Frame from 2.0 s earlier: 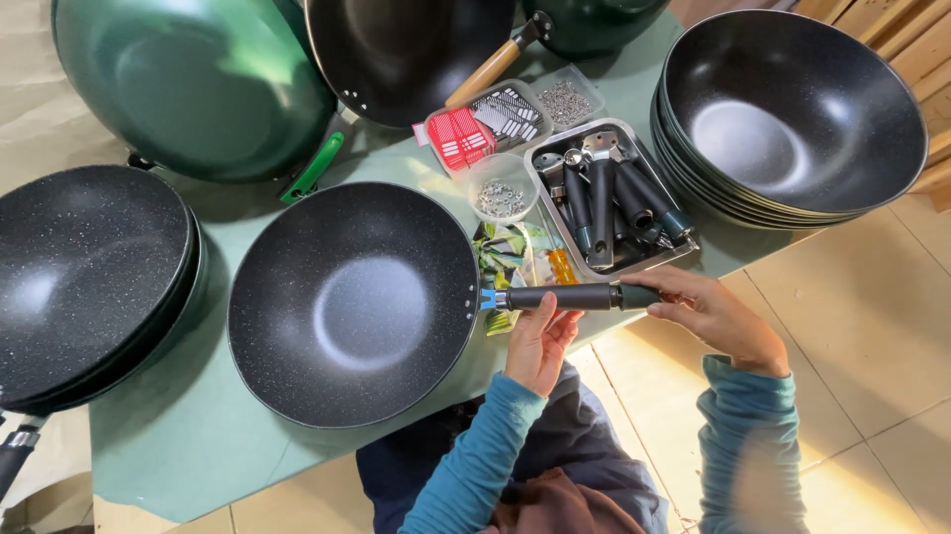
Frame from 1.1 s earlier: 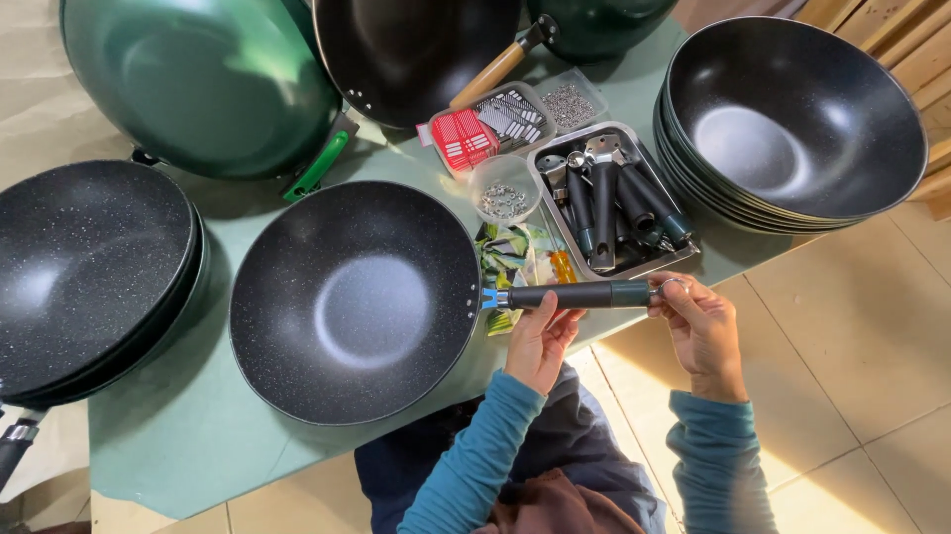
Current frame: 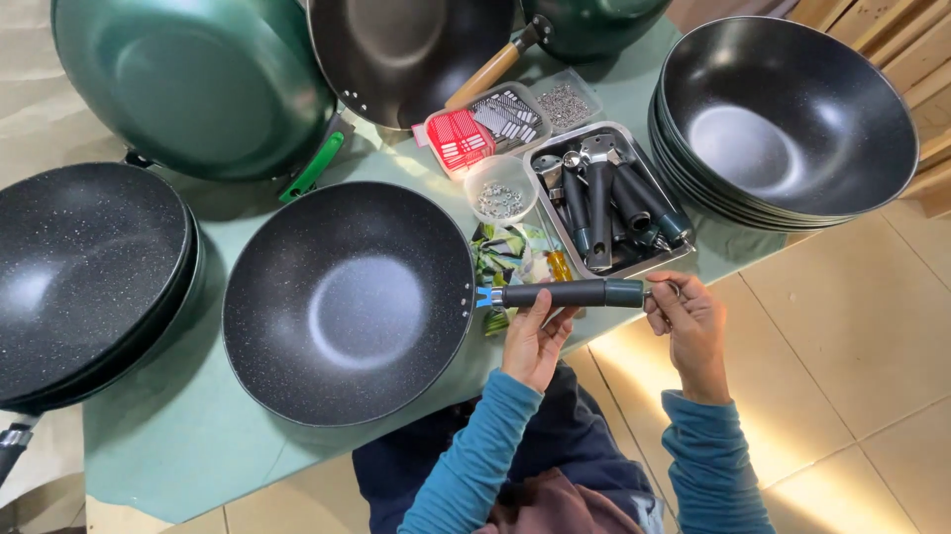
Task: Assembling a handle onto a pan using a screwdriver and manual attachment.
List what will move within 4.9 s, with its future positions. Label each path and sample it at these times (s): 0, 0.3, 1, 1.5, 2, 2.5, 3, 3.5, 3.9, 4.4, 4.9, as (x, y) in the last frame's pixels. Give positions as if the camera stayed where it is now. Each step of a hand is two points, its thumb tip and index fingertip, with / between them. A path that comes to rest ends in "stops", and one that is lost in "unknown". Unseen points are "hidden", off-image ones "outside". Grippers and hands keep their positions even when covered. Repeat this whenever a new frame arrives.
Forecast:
left hand: (545, 290)/(545, 293) (546, 294)/(550, 287) (492, 291)/(503, 284) (496, 295)/(502, 289) (496, 296)/(504, 289) (495, 295)/(504, 287) (498, 297)/(508, 289) (493, 294)/(500, 287) (467, 294)/(490, 281) (479, 294)/(490, 280) (478, 293)/(491, 279)

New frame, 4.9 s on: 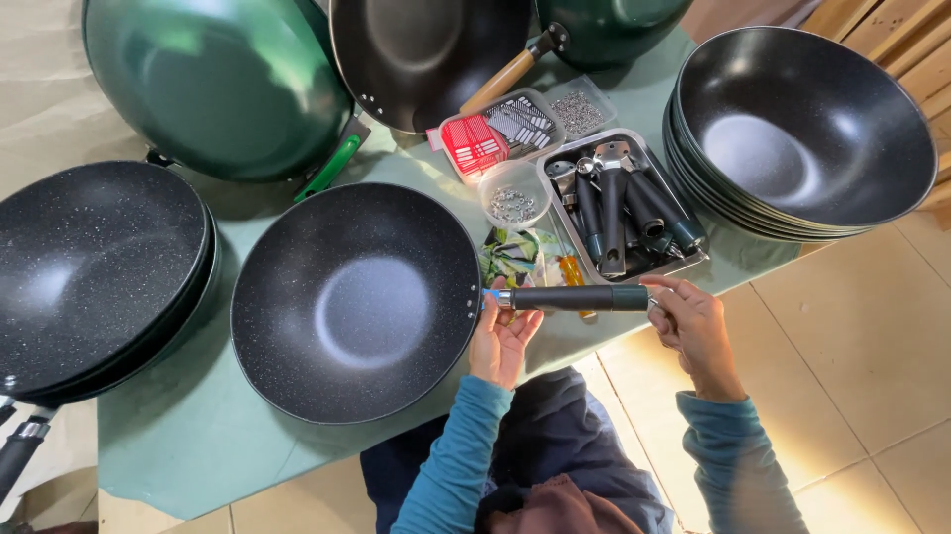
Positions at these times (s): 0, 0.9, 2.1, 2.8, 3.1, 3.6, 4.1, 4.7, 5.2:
right hand: (661, 292)/(645, 279) (658, 303)/(645, 276) (654, 304)/(648, 286) (656, 305)/(658, 275) (653, 287)/(645, 279) (645, 303)/(649, 267) (650, 301)/(646, 286) (638, 275)/(658, 299) (651, 307)/(635, 274)

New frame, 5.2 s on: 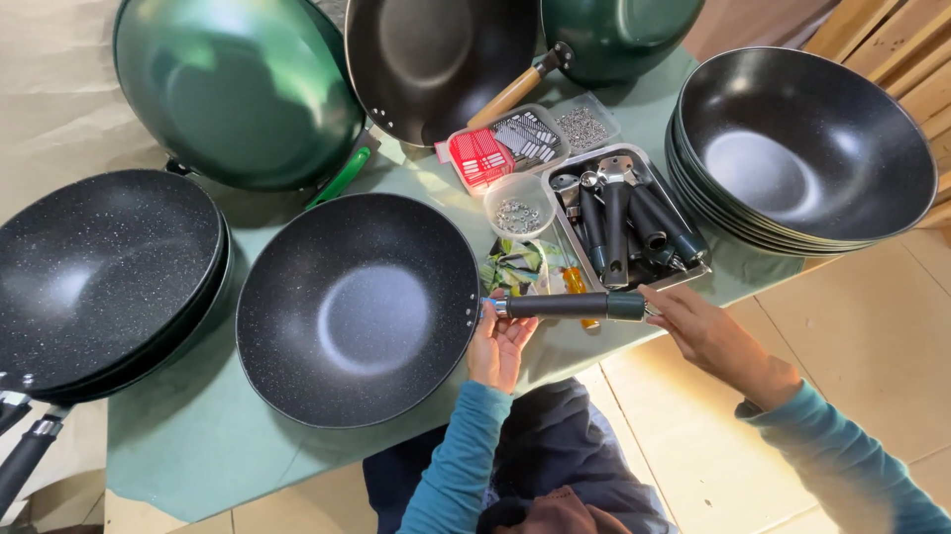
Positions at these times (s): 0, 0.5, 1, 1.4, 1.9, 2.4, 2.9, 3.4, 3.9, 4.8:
right hand: (654, 318)/(638, 285) (649, 294)/(643, 307) (641, 325)/(638, 284) (655, 310)/(640, 287) (644, 285)/(652, 314) (624, 326)/(630, 276) (623, 307)/(615, 291) (642, 312)/(617, 284) (677, 317)/(620, 276) (640, 314)/(642, 330)

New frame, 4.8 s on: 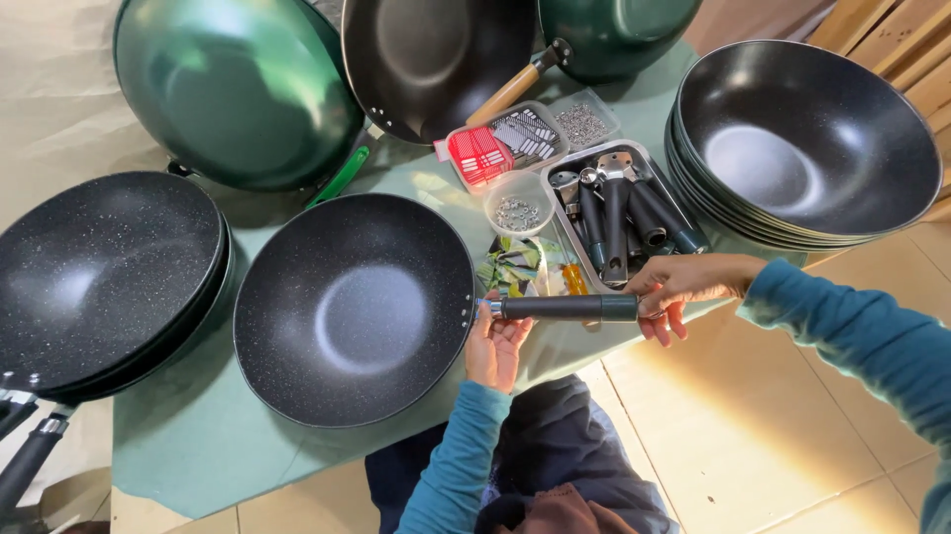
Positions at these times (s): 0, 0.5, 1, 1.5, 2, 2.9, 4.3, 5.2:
metal eye bolt with hanging ring: hidden hidden hidden hidden hidden (641, 313) (631, 326) (630, 329)
right hand: (642, 311)/(644, 327) (651, 300)/(619, 283) (664, 297)/(615, 277) (658, 308)/(614, 292) (647, 314)/(615, 288) (634, 296)/(618, 295) (626, 315)/(626, 349) (628, 332)/(613, 300)

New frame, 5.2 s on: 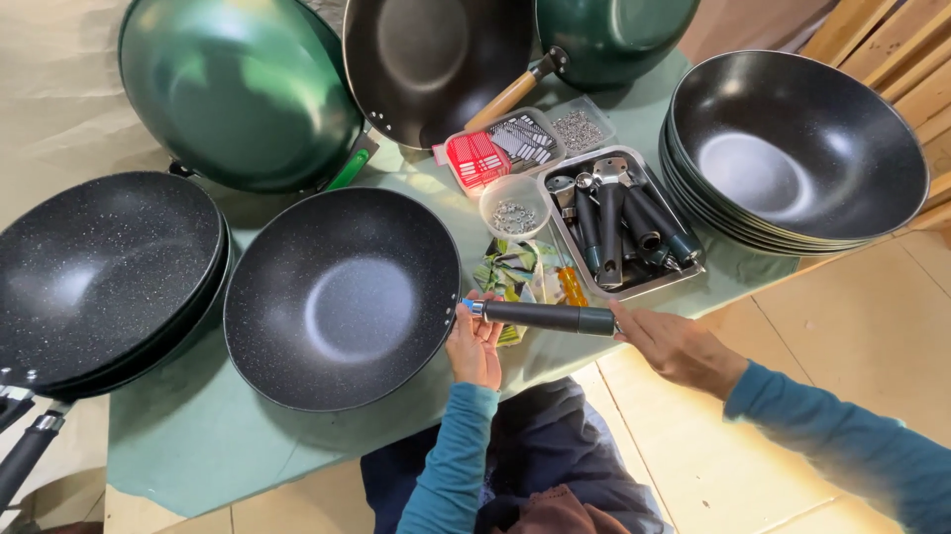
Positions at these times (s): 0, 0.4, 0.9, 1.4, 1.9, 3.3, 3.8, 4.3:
right hand: (619, 329)/(603, 297) (616, 313)/(626, 340) (624, 326)/(618, 331) (631, 330)/(613, 305) (614, 316)/(625, 339) (612, 322)/(610, 331) (618, 327)/(614, 308) (624, 345)/(615, 331)

